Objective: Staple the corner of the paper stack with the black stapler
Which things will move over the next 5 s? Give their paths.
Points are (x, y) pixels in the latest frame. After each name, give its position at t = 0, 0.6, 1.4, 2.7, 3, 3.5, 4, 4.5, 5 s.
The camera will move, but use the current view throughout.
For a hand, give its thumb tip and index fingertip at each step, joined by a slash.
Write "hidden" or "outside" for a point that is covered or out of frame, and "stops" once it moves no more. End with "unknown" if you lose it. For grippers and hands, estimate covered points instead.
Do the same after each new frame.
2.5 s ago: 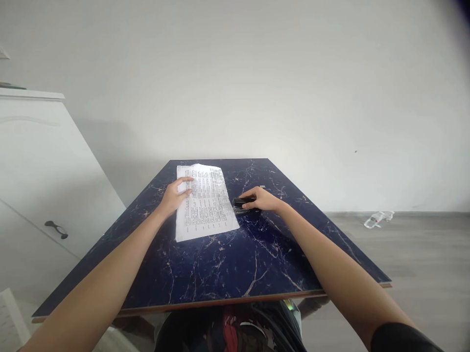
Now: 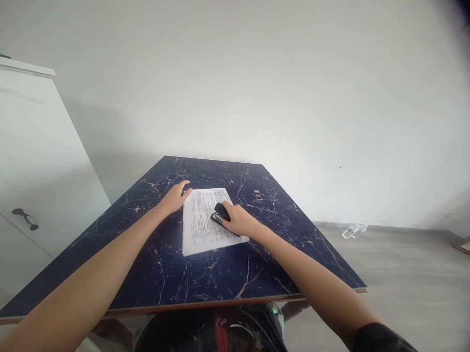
stack of printed white paper: (210, 221) (260, 227) (226, 222) (221, 229) (225, 226) stops
black stapler with orange button: (225, 218) (279, 233) (245, 225) (242, 233) (241, 233) (234, 223) (217, 210) stops
left hand: (192, 190)/(190, 183) (192, 192)/(190, 188) (157, 180)/(161, 180) (198, 196)/(201, 198) (202, 206)/(203, 207) (201, 207)/(202, 207) (198, 206)/(195, 207) (200, 214)/(202, 205) (201, 219)/(203, 210)
right hand: (222, 220)/(223, 214) (272, 222)/(271, 216) (217, 193)/(224, 185) (221, 211)/(212, 207) (225, 201)/(227, 206) (230, 221)/(235, 216) (213, 211)/(205, 200) (238, 206)/(222, 203) (236, 210)/(221, 199)

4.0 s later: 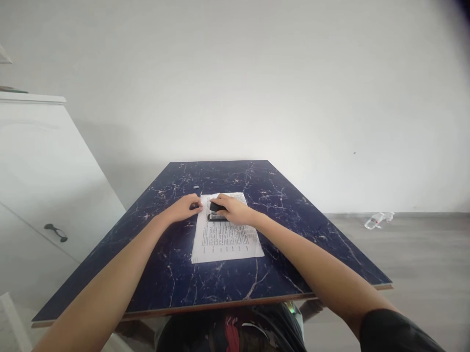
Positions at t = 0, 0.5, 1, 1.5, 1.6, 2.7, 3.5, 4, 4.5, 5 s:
left hand: (203, 209)/(201, 210) (205, 217)/(207, 207) (207, 222)/(208, 213) (202, 195)/(206, 197) (198, 188)/(203, 193) (207, 193)/(205, 188) (210, 202)/(219, 195) (193, 197)/(195, 191) stops
right hand: (217, 212)/(208, 202) (242, 206)/(226, 203) (240, 210)/(224, 200) (225, 214)/(221, 208) (226, 211)/(218, 204) (220, 208)/(219, 196) (223, 206)/(213, 207) (262, 194)/(254, 192) stops

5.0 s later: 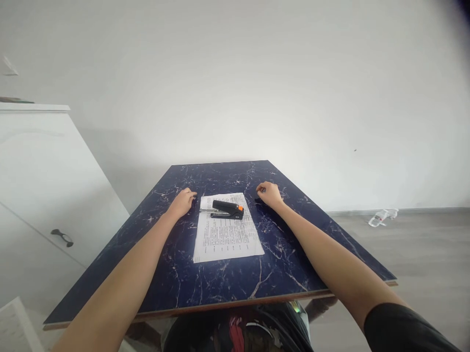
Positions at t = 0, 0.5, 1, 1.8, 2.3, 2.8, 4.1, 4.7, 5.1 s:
stack of printed white paper: (226, 227) (226, 227) (226, 227) (226, 227) (226, 227) (227, 228) (208, 202) stops
black stapler with orange button: (227, 209) (227, 209) (227, 209) (227, 209) (227, 211) (227, 213) (249, 207) (243, 207) (242, 209)
left hand: (195, 196)/(199, 194) (204, 203)/(205, 202) (210, 213)/(210, 210) (206, 215)/(209, 210) (209, 214)/(213, 207) (220, 217)/(222, 208) (189, 185)/(189, 182) stops
right hand: (261, 192)/(256, 191) (253, 194)/(248, 195) (249, 199)/(244, 201) (242, 197)/(239, 199) (223, 215)/(221, 208) (225, 219)/(221, 210) (245, 211)/(242, 206) (233, 197)/(238, 208) (230, 205)/(230, 206)

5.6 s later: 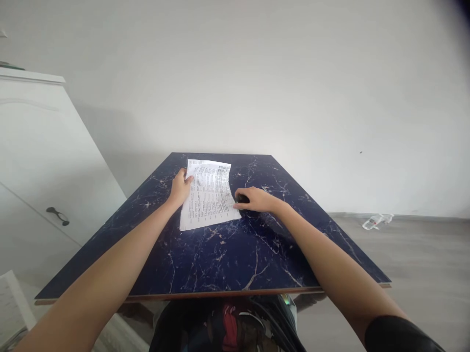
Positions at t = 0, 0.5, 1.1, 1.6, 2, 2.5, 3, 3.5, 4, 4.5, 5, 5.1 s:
stack of printed white paper: (209, 195) (214, 205) (237, 215) (237, 217) (237, 217) (229, 213) (260, 217) (254, 213) (264, 214) (262, 214) (244, 212) (223, 210)
black stapler with orange button: (246, 201) (234, 204) (259, 222) (264, 222) (264, 222) (255, 219) (289, 228) (276, 224) (292, 227) (289, 227) (270, 223) (247, 219)
left hand: (191, 177)/(192, 174) (195, 193)/(192, 186) (199, 189)/(192, 186) (198, 190)/(193, 187) (202, 192)/(202, 191) (202, 193)/(202, 192) (202, 194)/(201, 192) (202, 194)/(201, 192) (202, 193)/(201, 192) (192, 189)/(192, 187) (165, 176)/(166, 177) (162, 178)/(164, 179)
right hand: (234, 204)/(238, 202) (227, 205)/(232, 202) (252, 220)/(254, 215) (265, 189)/(263, 188) (247, 184)/(244, 183) (231, 183)/(228, 182) (255, 194)/(248, 190) (240, 187)/(235, 181) (249, 192)/(240, 184) (259, 181)/(258, 175) (234, 187)/(238, 176) (214, 185)/(221, 175)

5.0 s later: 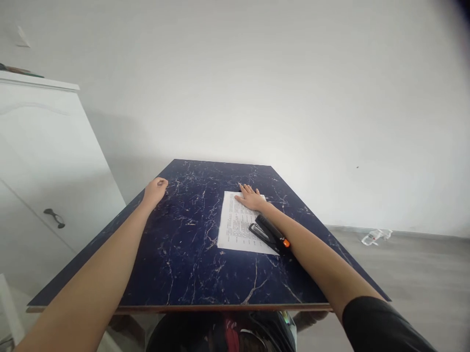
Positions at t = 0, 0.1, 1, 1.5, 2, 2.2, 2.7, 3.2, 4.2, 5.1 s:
stack of printed white paper: (244, 222) (223, 219) (201, 226) (221, 223) stops
black stapler with orange button: (269, 235) (246, 229) (220, 238) (242, 232) (244, 235) (239, 225) (229, 217) (229, 217) (231, 202) (231, 214)
left hand: (167, 182)/(168, 183) (164, 184)/(166, 185) (173, 186)/(177, 188) (205, 202)/(208, 202) (207, 211)/(210, 207) (207, 211)/(209, 207) (207, 210)/(209, 207) (208, 210)/(210, 206) (204, 181)/(212, 191) (198, 189)/(196, 194)
right hand: (234, 196)/(239, 185) (215, 194)/(222, 183) (197, 208)/(189, 202) (217, 200)/(210, 196) (231, 234)/(236, 224) (232, 226)/(234, 221) (233, 201)/(226, 199) (246, 215)/(233, 212) (238, 205)/(227, 200) (233, 219)/(235, 217)

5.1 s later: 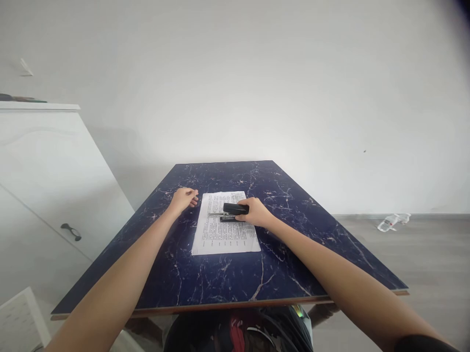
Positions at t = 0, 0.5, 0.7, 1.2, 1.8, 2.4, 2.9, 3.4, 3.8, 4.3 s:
small strip of staples: hidden hidden hidden (227, 195) (184, 188) hidden hidden hidden hidden hidden
left hand: (200, 191)/(199, 196) (191, 201)/(187, 201) (191, 201)/(189, 201) (229, 200)/(226, 195) (184, 189)/(183, 190) (187, 194)/(186, 188) (183, 196)/(184, 196) (220, 216)/(220, 210) (222, 222)/(221, 214) (222, 224)/(221, 217)
right hand: (237, 217)/(239, 215) (238, 218)/(239, 215) (238, 219)/(241, 216) (231, 207)/(227, 194) (263, 192)/(264, 192) (270, 190)/(269, 189) (261, 190)/(258, 191) (249, 200)/(246, 202) stops

